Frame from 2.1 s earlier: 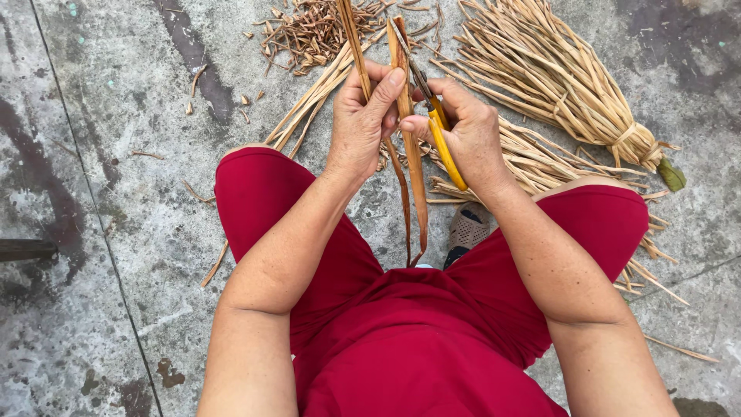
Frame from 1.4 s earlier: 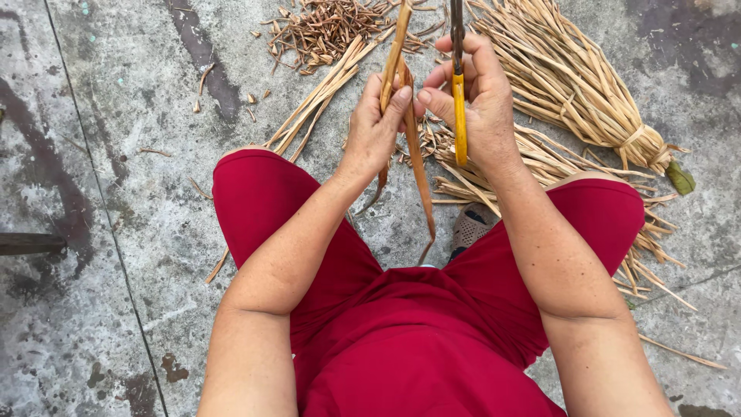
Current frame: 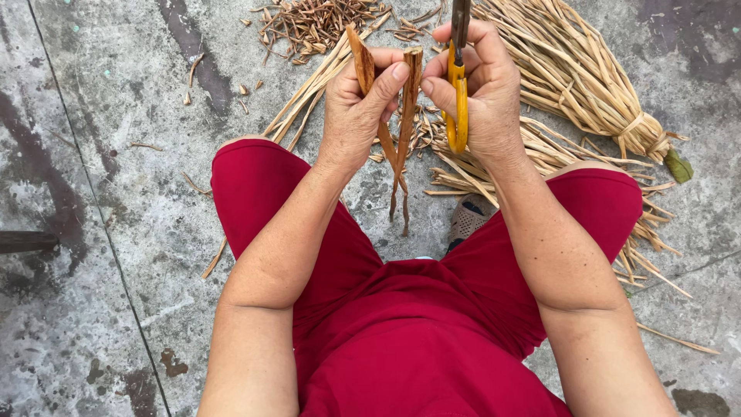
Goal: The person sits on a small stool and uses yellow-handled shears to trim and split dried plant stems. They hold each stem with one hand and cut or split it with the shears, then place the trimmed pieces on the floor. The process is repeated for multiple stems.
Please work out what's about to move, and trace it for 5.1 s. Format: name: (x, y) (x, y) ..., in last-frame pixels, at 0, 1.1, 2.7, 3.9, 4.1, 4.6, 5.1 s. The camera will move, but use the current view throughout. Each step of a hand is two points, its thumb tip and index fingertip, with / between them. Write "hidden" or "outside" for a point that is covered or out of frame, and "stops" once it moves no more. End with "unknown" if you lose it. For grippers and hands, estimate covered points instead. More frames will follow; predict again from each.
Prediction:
yellow-handled shears: (457, 72) (422, 108) (447, 85) (506, 90) (502, 109) (503, 112) (500, 95)
bunch of dried plant stems: (388, 127) (373, 118) (371, 118) (282, 141) (274, 143) (290, 143) (298, 84)
left hand: (399, 70)/(405, 66) (372, 53)/(374, 52) (395, 84)/(387, 78) unknown
right hand: (418, 85)/(443, 36) (385, 130)/(413, 66) (408, 106)/(433, 45) (500, 102)/(509, 63) (499, 121)/(507, 80) (503, 131)/(509, 86) (483, 111)/(491, 74)

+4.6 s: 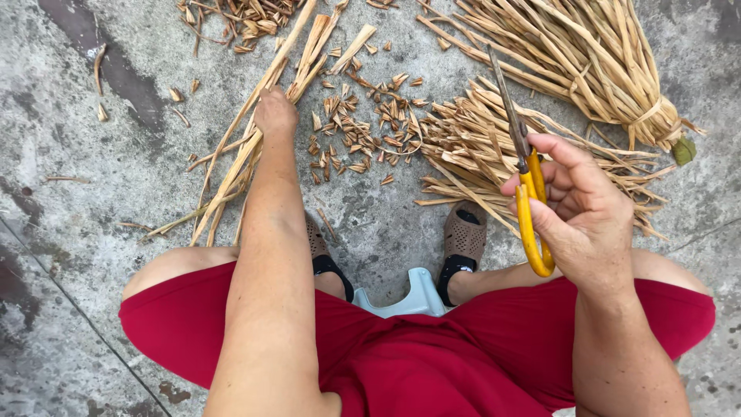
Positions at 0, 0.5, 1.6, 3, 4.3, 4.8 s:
yellow-handled shears: (528, 174) (528, 159) (402, 213) (475, 184) (507, 156) (500, 181)
bunch of dried plant stems: (249, 145) (246, 88) (344, 185) (329, 207) (354, 208) (383, 214)
left hand: (285, 95)/(275, 89) (267, 53)/(261, 43) (347, 103)/(356, 62) (367, 147)/(363, 131) (399, 171)/(401, 159) (438, 196)/(422, 173)
right hand: (527, 200)/(538, 138) (505, 183)/(515, 125) (392, 238)/(387, 190) (440, 219)/(454, 142) (453, 180)/(493, 129) (441, 197)/(491, 146)

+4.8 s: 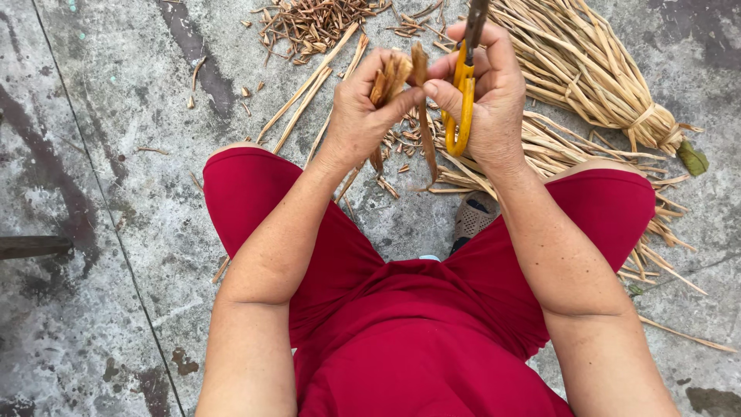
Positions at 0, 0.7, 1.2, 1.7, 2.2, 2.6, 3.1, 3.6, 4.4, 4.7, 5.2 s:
yellow-handled shears: (465, 70) (442, 96) (416, 106) (416, 104) (418, 103) (427, 90) (503, 72) (518, 64) (477, 126) (494, 111) (551, 41)
bunch of dried plant stems: (382, 110) (375, 120) (369, 119) (368, 117) (370, 118) (350, 104) (198, 82) (213, 139) (314, 102) (347, 91) (432, 97)
long dried plant stem: (329, 123) (329, 123) (329, 123) (329, 123) (329, 123) (329, 123) (329, 123) (329, 123) (317, 112) (355, 46) (504, 53)
left hand: (423, 92)/(412, 76) (388, 64)/(388, 56) (376, 57)/(376, 53) (375, 57)/(375, 56) (379, 60)/(378, 60) (342, 38)/(351, 43) outside (271, 62)/(264, 58) (345, 110)/(331, 97) (365, 76)/(354, 68) (452, 103)/(434, 92)
right hand: (423, 86)/(456, 40) (399, 115)/(434, 45) (379, 129)/(415, 72) (378, 127)/(413, 77) (380, 122)/(413, 77) (389, 109)/(419, 67) (460, 80)/(493, 30) (509, 83)/(534, 33) (475, 149)/(481, 101) (467, 134)/(489, 89) (508, 55)/(552, 15)

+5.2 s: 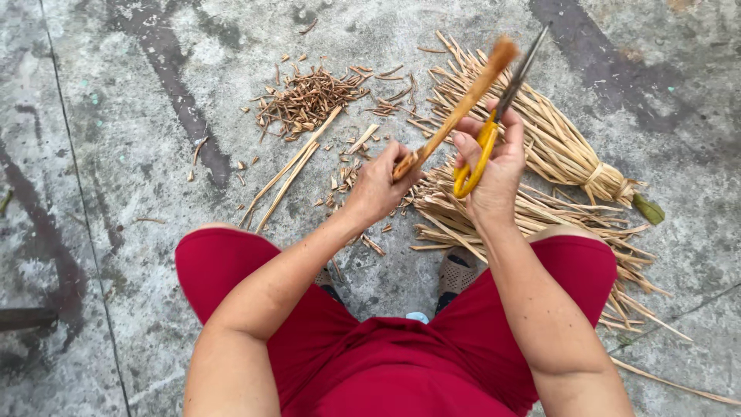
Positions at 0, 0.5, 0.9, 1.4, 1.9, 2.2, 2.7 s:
yellow-handled shears: (490, 125) (425, 157) (415, 169) (408, 185) (404, 185) (401, 183) (395, 181)
bunch of dried plant stems: (402, 169) (362, 188) (362, 191) (352, 188) (350, 185) (353, 191) (345, 190)
long dried plant stem: (431, 145) (391, 210) (379, 215) (364, 211) (360, 212) (361, 214) (350, 214)
left hand: (419, 173)/(403, 164) (377, 152)/(381, 136) (377, 154)/(375, 143) (363, 144)/(359, 138) (359, 141)/(357, 135) (362, 146)/(361, 142) (355, 145)/(354, 141)
right hand: (457, 136)/(488, 106) (400, 171)/(415, 135) (392, 183)/(404, 143) (377, 208)/(398, 153) (372, 205)/(397, 157) (369, 202)/(393, 159) (366, 196)/(383, 162)

